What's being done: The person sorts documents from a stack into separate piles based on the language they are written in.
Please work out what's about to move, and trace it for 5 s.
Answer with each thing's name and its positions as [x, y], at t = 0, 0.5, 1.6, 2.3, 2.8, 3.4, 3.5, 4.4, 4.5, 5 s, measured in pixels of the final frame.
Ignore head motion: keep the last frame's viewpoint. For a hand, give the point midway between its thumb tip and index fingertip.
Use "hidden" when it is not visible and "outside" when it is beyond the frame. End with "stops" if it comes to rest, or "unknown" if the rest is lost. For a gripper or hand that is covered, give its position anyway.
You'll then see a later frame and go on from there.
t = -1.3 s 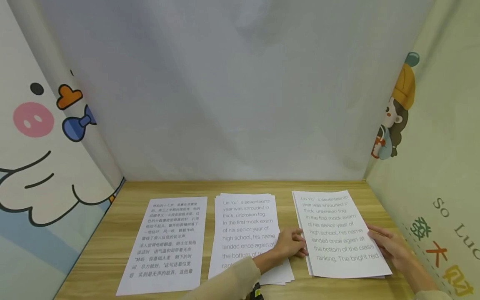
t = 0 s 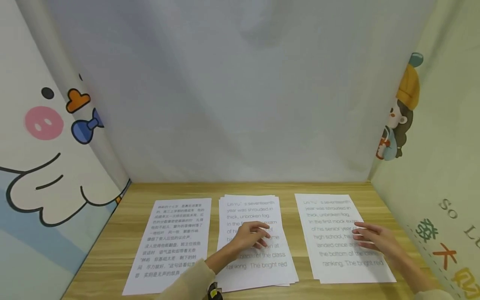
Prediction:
white sheet with English text: [253, 238] [253, 238] [253, 238] [252, 238] [251, 237] [251, 231] [251, 228] [262, 213] [264, 213] [275, 214]
left hand: [263, 225] [229, 225] [218, 232] [219, 229] [217, 233] [217, 231] [217, 230] [225, 219] [228, 218] [239, 218]
right hand: [346, 223] [315, 220] [280, 231] [276, 228] [275, 230] [276, 226] [277, 225] [288, 213] [290, 212] [301, 212]

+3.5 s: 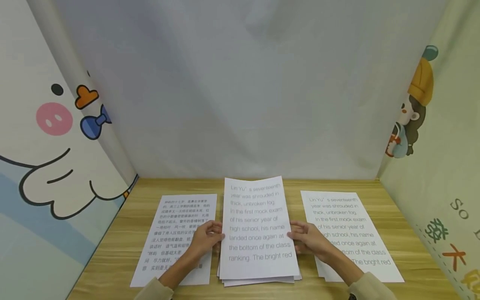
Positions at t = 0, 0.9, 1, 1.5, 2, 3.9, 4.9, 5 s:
white sheet with English text: [257, 225] [268, 211] [269, 211] [281, 212] [298, 211] [351, 230] stops
left hand: [222, 226] [231, 215] [233, 215] [244, 215] [261, 215] [313, 231] [289, 224] [284, 222]
right hand: [282, 222] [294, 210] [296, 210] [307, 210] [322, 210] [370, 225] stops

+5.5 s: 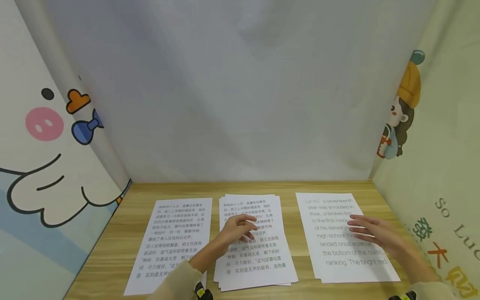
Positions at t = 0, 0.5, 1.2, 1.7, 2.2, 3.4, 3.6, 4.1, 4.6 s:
white sheet with Chinese text: [251, 238] [251, 238] [251, 238] [251, 238] [251, 238] [255, 238] [254, 237] [253, 229] [247, 223]
left hand: [251, 217] [222, 227] [216, 235] [218, 236] [219, 234] [219, 234] [219, 233] [218, 228] [211, 224]
right hand: [341, 215] [317, 216] [290, 223] [281, 229] [281, 231] [279, 235] [279, 234] [280, 230] [275, 225]

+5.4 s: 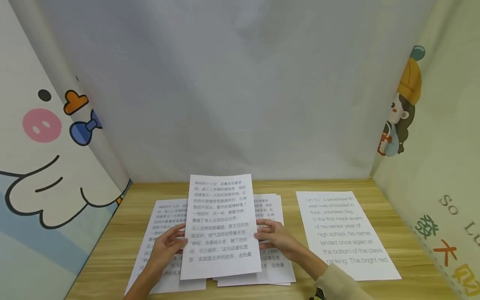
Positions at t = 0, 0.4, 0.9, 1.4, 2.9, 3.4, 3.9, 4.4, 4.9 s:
white sheet with Chinese text: [221, 224] [206, 227] [189, 233] [176, 241] stops
left hand: [187, 227] [173, 231] [157, 233] [144, 239] [165, 231] [199, 229] [210, 230] [212, 232] [221, 227]
right hand: [250, 224] [235, 226] [218, 231] [206, 236] [233, 233] [251, 230] [266, 229] [284, 232] [282, 234]

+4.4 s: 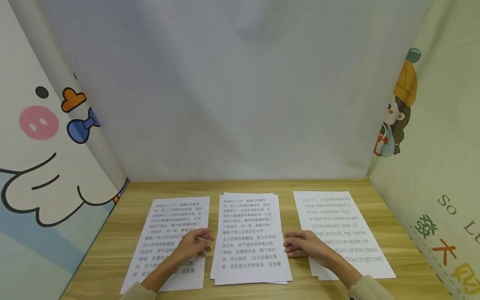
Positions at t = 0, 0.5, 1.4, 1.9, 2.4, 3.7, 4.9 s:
white sheet with Chinese text: [247, 235] [247, 235] [250, 235] [247, 233] [247, 228] [232, 210] [182, 227]
left hand: [210, 231] [218, 226] [221, 221] [217, 225] [216, 223] [197, 213] [150, 229]
right hand: [281, 231] [279, 233] [278, 229] [274, 231] [275, 229] [261, 219] [211, 230]

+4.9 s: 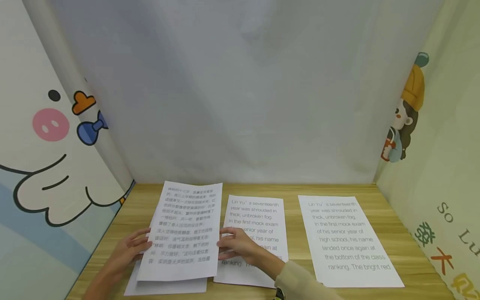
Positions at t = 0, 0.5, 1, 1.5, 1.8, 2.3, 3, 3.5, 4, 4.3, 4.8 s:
white sheet with Chinese text: [186, 229] [175, 238] [174, 243] stops
white sheet with English text: [254, 239] [254, 239] [254, 239] [254, 239] [254, 239] [254, 239] [254, 239] [256, 238] [255, 237] [256, 236] [257, 227]
left hand: [155, 230] [146, 237] [142, 243] [143, 235] [169, 232] [205, 236] [221, 238] [222, 234] [222, 239] [222, 239] [222, 233]
right hand: [215, 233] [206, 239] [209, 241] [223, 241] [235, 242] [269, 240] [284, 239] [284, 235] [281, 234] [283, 235] [288, 231]

